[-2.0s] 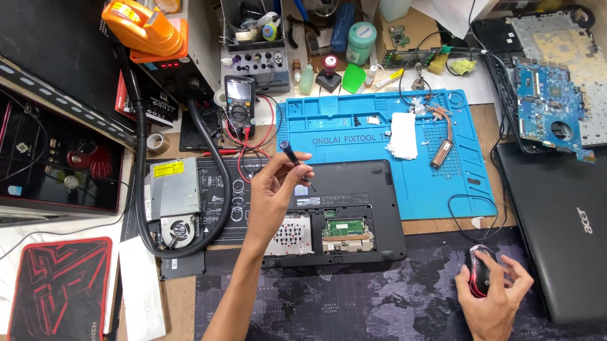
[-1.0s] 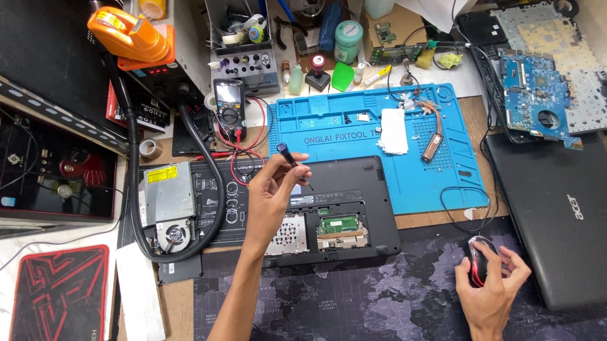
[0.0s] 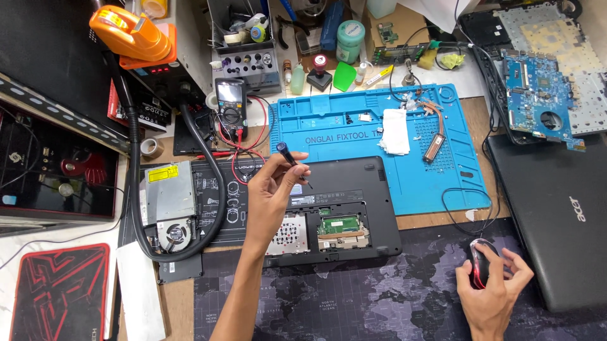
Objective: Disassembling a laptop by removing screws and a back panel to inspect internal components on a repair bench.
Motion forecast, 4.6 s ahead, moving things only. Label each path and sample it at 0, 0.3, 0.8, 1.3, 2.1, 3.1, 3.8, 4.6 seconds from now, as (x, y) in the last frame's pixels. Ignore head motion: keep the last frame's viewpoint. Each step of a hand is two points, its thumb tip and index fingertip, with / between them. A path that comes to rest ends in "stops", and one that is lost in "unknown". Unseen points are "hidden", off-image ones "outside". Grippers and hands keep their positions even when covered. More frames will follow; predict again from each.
black screwdriver with blue cap: (295, 164) (295, 164) (297, 164) (298, 164) (297, 164) (298, 163) (297, 162) (368, 190)
left hand: (301, 168)/(307, 159) (302, 168)/(306, 158) (303, 168)/(308, 158) (305, 169)/(309, 156) (304, 168)/(308, 156) (305, 167)/(310, 156) (304, 167)/(309, 156) (359, 195)/(367, 186)
right hand: (469, 265)/(478, 246) (468, 264)/(478, 246) (468, 264)/(479, 246) (465, 263)/(476, 245) (457, 263)/(470, 246) (461, 265)/(470, 246) (459, 266)/(469, 247) (375, 192)/(373, 181)

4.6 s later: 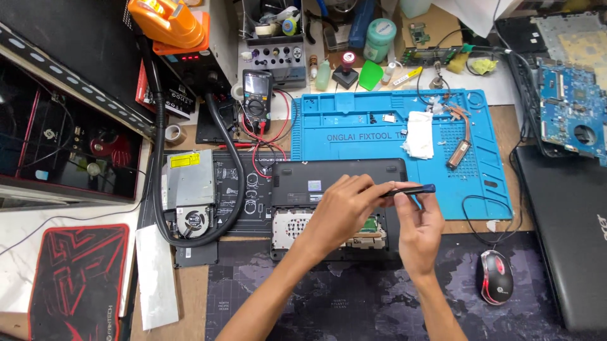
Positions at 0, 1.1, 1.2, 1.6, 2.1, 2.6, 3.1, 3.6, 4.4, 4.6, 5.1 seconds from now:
black screwdriver with blue cap: (394, 192) (412, 179) (412, 182) (382, 191) (374, 186) (345, 139) (376, 133) (432, 176) (465, 224) (459, 242) (448, 244)
left hand: (383, 196)/(392, 188) (321, 124)/(316, 125) (323, 146)/(317, 146) (313, 192)/(304, 187) (304, 189)/(297, 185) (294, 179)/(277, 152) (298, 185)/(280, 156) (294, 182)/(284, 158) (313, 198)/(308, 178) (319, 204)/(315, 186) (295, 210)/(297, 194)
right hand: (400, 195)/(399, 184) (435, 179)/(441, 174) (434, 182)/(441, 179) (403, 192)/(415, 187) (392, 186)/(403, 182) (353, 137)/(372, 120) (383, 129)/(398, 107) (437, 173)/(468, 151) (468, 227)/(510, 211) (461, 247)/(500, 234) (454, 248)/(496, 245)

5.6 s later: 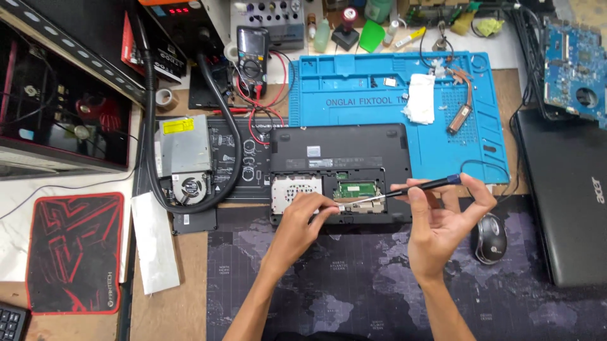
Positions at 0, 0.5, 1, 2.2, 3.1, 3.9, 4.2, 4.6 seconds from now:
black screwdriver with blue cap: (402, 192) (432, 171) (419, 171) stops
black laptop access panel: (193, 217) (193, 217) (193, 217) (193, 217) (210, 220) (222, 216) (220, 219) (244, 246)
small laptop cooling fan: (191, 187) (191, 187) (191, 187) (191, 187) (191, 187) (191, 187) (198, 187) (201, 195)
silver optical drive with yellow label: (185, 145) (185, 145) (185, 145) (185, 145) (185, 145) (185, 145) (190, 152) (186, 158)
left hand: (337, 211)/(335, 213) (267, 175)/(271, 174) (294, 127)/(304, 123) (194, 197)/(193, 188) (214, 213)/(170, 203) (212, 210)/(162, 188) (210, 204)/(173, 188) (214, 206)/(188, 191)
right hand: (417, 191)/(459, 182) (427, 150)/(433, 137) (414, 153)/(421, 137) (317, 184)/(314, 175) (218, 233)/(214, 213) (219, 222)/(221, 205) (223, 236)/(227, 233) (274, 276)/(280, 275)

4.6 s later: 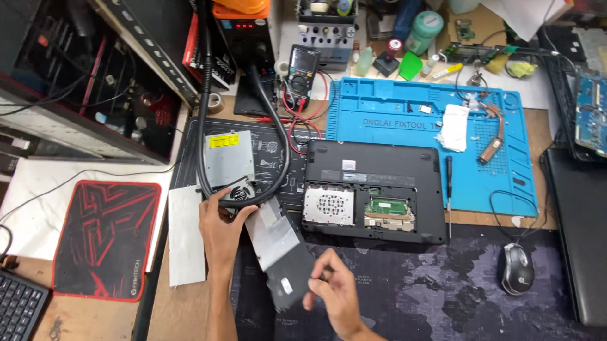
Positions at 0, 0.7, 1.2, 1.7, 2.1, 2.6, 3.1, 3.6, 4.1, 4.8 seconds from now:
black laptop access panel: (278, 248) (351, 234) (392, 179) (376, 194) (368, 221) (374, 205) (369, 205) (372, 209) stops
left hand: (254, 206)/(231, 189) (270, 201)/(290, 194) (322, 174)/(330, 166) (319, 175)/(325, 173) (375, 216)/(378, 218) (378, 261)/(379, 272) (343, 226)/(339, 197) (346, 226)/(343, 198) (363, 221)/(349, 190) (369, 216)/(358, 183)
right hand: (310, 279)/(315, 280) (433, 237)/(433, 226) (467, 194)/(466, 182) (447, 217)/(438, 209) (373, 256)/(386, 208) (379, 234)/(365, 204) (372, 232)/(365, 206) (376, 231)/(370, 211) (501, 258)/(526, 247) (501, 266)/(513, 251)

